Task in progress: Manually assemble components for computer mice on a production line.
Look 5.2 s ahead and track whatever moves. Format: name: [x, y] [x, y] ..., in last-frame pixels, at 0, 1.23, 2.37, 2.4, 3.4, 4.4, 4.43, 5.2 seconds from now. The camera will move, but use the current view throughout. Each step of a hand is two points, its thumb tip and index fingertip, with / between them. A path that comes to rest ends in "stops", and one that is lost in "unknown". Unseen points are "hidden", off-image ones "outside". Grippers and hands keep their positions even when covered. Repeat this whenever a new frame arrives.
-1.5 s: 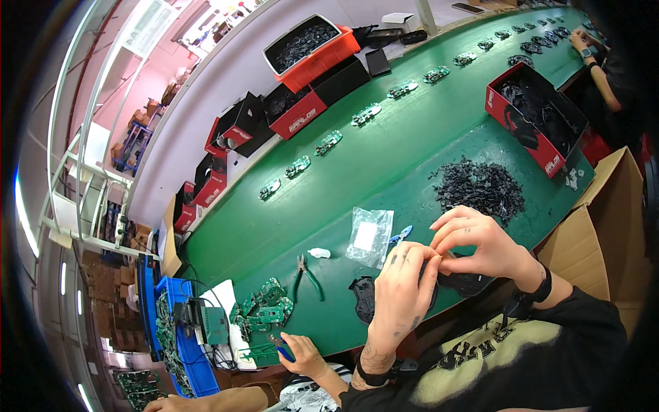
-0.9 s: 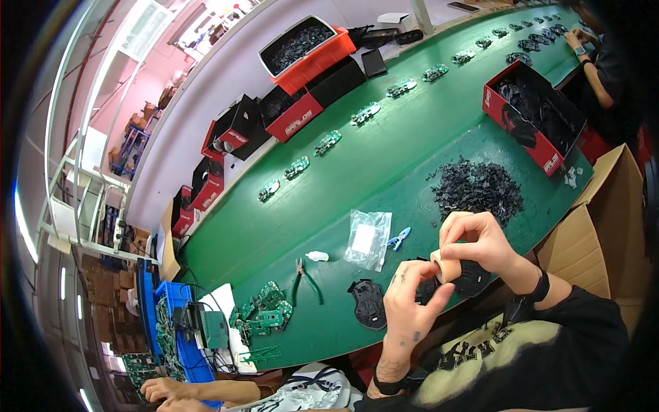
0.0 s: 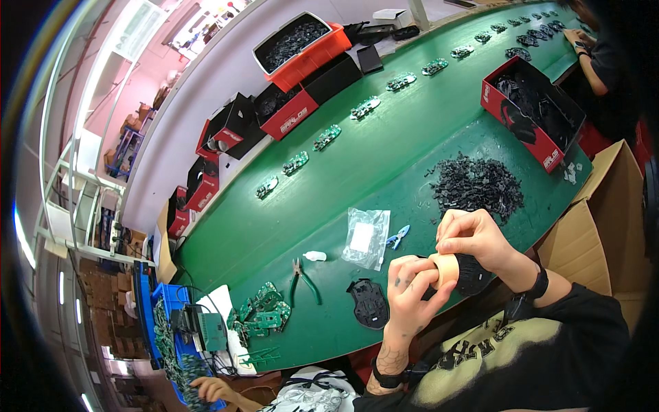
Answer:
roll of beige tape: [444, 270] [451, 276] [423, 252] [425, 251] [417, 276] [424, 282] [424, 282] [441, 272]
left hand: [452, 282]/[437, 276] [462, 296]/[446, 288] [421, 281]/[394, 237] [426, 282]/[400, 231] [417, 269]/[420, 258] [436, 273]/[427, 256] [436, 273]/[424, 255] [452, 291]/[441, 273]
right hand: [441, 250]/[442, 250] [433, 246]/[438, 241] [433, 248]/[432, 227] [433, 248]/[434, 230] [445, 237]/[416, 216] [435, 263]/[426, 256] [434, 261]/[426, 254] [430, 245]/[428, 239]

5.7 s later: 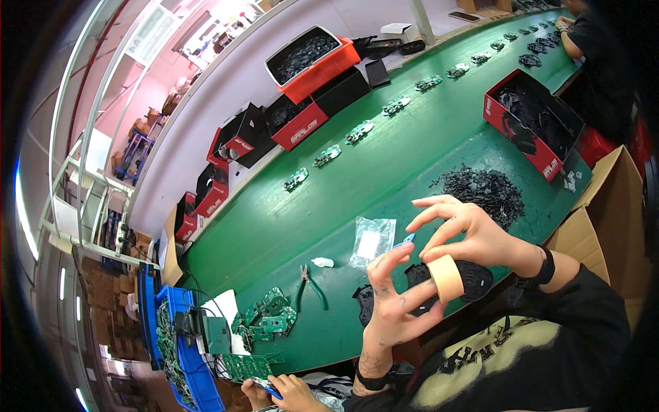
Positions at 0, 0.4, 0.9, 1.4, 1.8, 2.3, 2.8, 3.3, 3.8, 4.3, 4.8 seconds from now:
roll of beige tape: [445, 278] [432, 258] [435, 267] [435, 265] [434, 264] [438, 265] [443, 259] [454, 254] [452, 253] [454, 259] [453, 261]
left hand: [438, 299]/[442, 282] [417, 293]/[423, 262] [421, 270]/[425, 267] [411, 268]/[418, 271] [412, 268]/[418, 269] [417, 266]/[426, 266] [428, 265]/[434, 260] [444, 266]/[448, 256] [451, 274]/[447, 261] [456, 281]/[453, 268] [459, 284]/[456, 268]
right hand: [433, 262]/[428, 254] [429, 266]/[404, 212] [437, 294]/[406, 228] [439, 292]/[412, 231] [451, 293]/[414, 239] [448, 302]/[419, 239] [453, 287]/[427, 205] [464, 271]/[428, 183] [454, 244]/[426, 181] [448, 240]/[427, 177] [442, 236]/[429, 173]

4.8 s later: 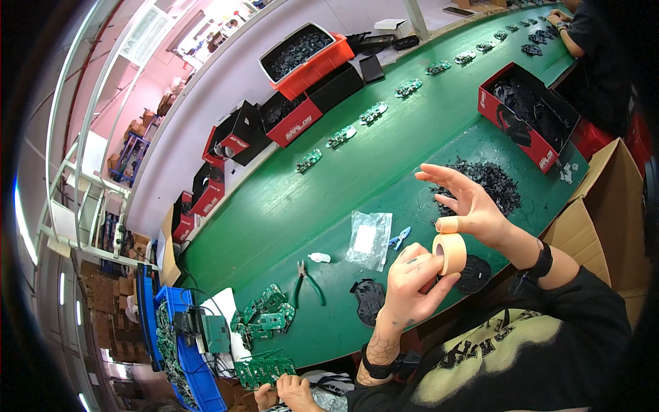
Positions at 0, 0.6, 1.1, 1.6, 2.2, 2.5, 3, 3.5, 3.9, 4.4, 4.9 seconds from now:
roll of beige tape: [449, 253] [445, 251] [439, 234] [429, 219] [425, 213] [433, 221] [444, 234] [455, 241] [456, 245] [448, 235] [444, 227]
left hand: [456, 276]/[452, 261] [452, 272]/[450, 258] [441, 247]/[441, 235] [434, 225]/[436, 212] [427, 215]/[430, 205] [426, 216]/[441, 218] [448, 255]/[438, 238] [463, 259]/[450, 250] [463, 259]/[455, 249] [455, 249]/[449, 230] [427, 236]/[445, 214]
right hand: [438, 229]/[424, 166] [430, 232]/[421, 172] [430, 247]/[416, 187] [430, 250]/[420, 185] [428, 256]/[432, 172] [431, 258]/[443, 164] [441, 253]/[449, 153] [453, 224]/[463, 141] [439, 218]/[462, 138] [430, 238]/[441, 162] [431, 254]/[441, 168]

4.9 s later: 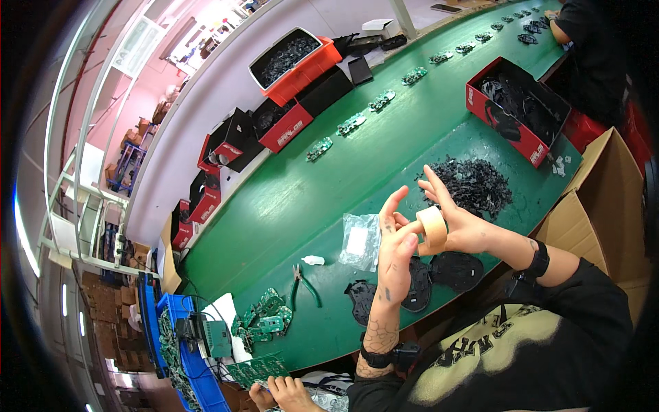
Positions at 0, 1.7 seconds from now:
roll of beige tape: [431, 227] [401, 275]
left hand: [414, 237]/[433, 214] [412, 285]/[403, 271]
right hand: [422, 254]/[430, 168] [377, 273]/[352, 213]

